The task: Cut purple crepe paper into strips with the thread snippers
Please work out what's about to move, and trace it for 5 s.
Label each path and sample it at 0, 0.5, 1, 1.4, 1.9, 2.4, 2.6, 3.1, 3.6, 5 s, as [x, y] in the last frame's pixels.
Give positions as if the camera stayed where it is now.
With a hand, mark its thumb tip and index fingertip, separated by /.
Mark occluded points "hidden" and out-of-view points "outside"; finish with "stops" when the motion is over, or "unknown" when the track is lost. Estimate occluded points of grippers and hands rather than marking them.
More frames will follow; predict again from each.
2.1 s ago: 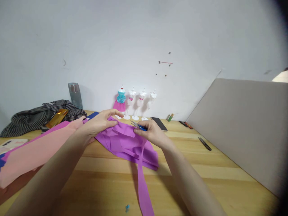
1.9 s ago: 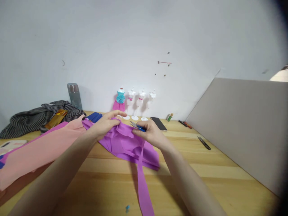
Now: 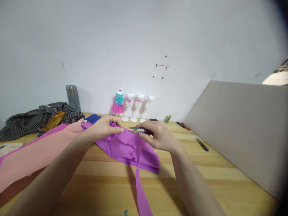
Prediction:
blue-handled thread snippers: [141, 130] [142, 129] [141, 129] [139, 129] [138, 128] stops
right hand: [140, 133]/[136, 131] [141, 132]/[136, 128] [139, 132]/[134, 129] [137, 132]/[133, 129] [135, 132]/[132, 127] [136, 133]/[130, 126] [135, 133]/[131, 126] [135, 132]/[131, 129] [135, 132]/[131, 127] [136, 131]/[131, 127]

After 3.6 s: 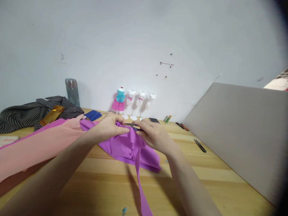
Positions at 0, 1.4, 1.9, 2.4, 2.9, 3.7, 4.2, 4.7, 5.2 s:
left hand: [129, 130]/[123, 131] [128, 130]/[125, 130] [128, 129]/[124, 130] [128, 130]/[124, 130] [129, 130]/[126, 129] [128, 130]/[124, 130] [127, 131]/[129, 125] [124, 124]/[123, 124] [125, 124]/[125, 124]

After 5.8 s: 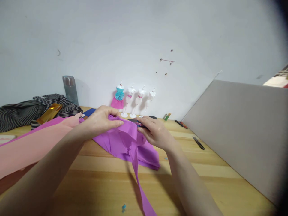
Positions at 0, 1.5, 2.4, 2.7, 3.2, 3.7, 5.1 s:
left hand: [124, 123]/[126, 123] [125, 125]/[125, 125] [126, 125]/[127, 125] [128, 126]/[128, 127] [129, 127]/[127, 129] [129, 127]/[128, 128] [125, 123]/[120, 120]

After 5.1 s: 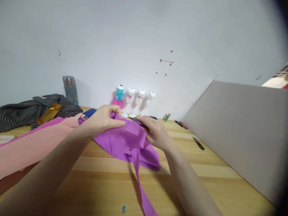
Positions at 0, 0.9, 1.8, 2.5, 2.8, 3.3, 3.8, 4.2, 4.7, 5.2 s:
left hand: [125, 123]/[121, 121] [125, 124]/[121, 121] [123, 123]/[124, 114] [126, 120]/[125, 120] [128, 119]/[126, 120] [129, 120]/[126, 121] [129, 120]/[127, 121] [130, 121]/[128, 124] [130, 122]/[129, 123] [132, 124]/[131, 125]

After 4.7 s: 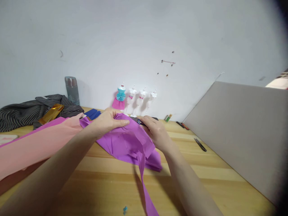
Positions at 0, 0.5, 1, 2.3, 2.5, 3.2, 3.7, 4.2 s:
blue-handled thread snippers: [140, 121] [139, 122] [139, 122] [136, 124] [136, 124] [135, 124] [135, 125] [141, 127]
left hand: [131, 122]/[130, 124] [134, 124]/[133, 125] [133, 125]/[133, 126] [134, 130]/[133, 131] [134, 130]/[133, 131] [133, 132]/[139, 128] [135, 134]/[136, 132] [132, 131]/[132, 132]
right hand: [140, 125]/[134, 120] [139, 125]/[133, 118] [138, 126]/[132, 121] [135, 127]/[131, 120] [135, 127]/[130, 122] [135, 128]/[130, 121] [135, 128]/[130, 121] [133, 131]/[137, 132]

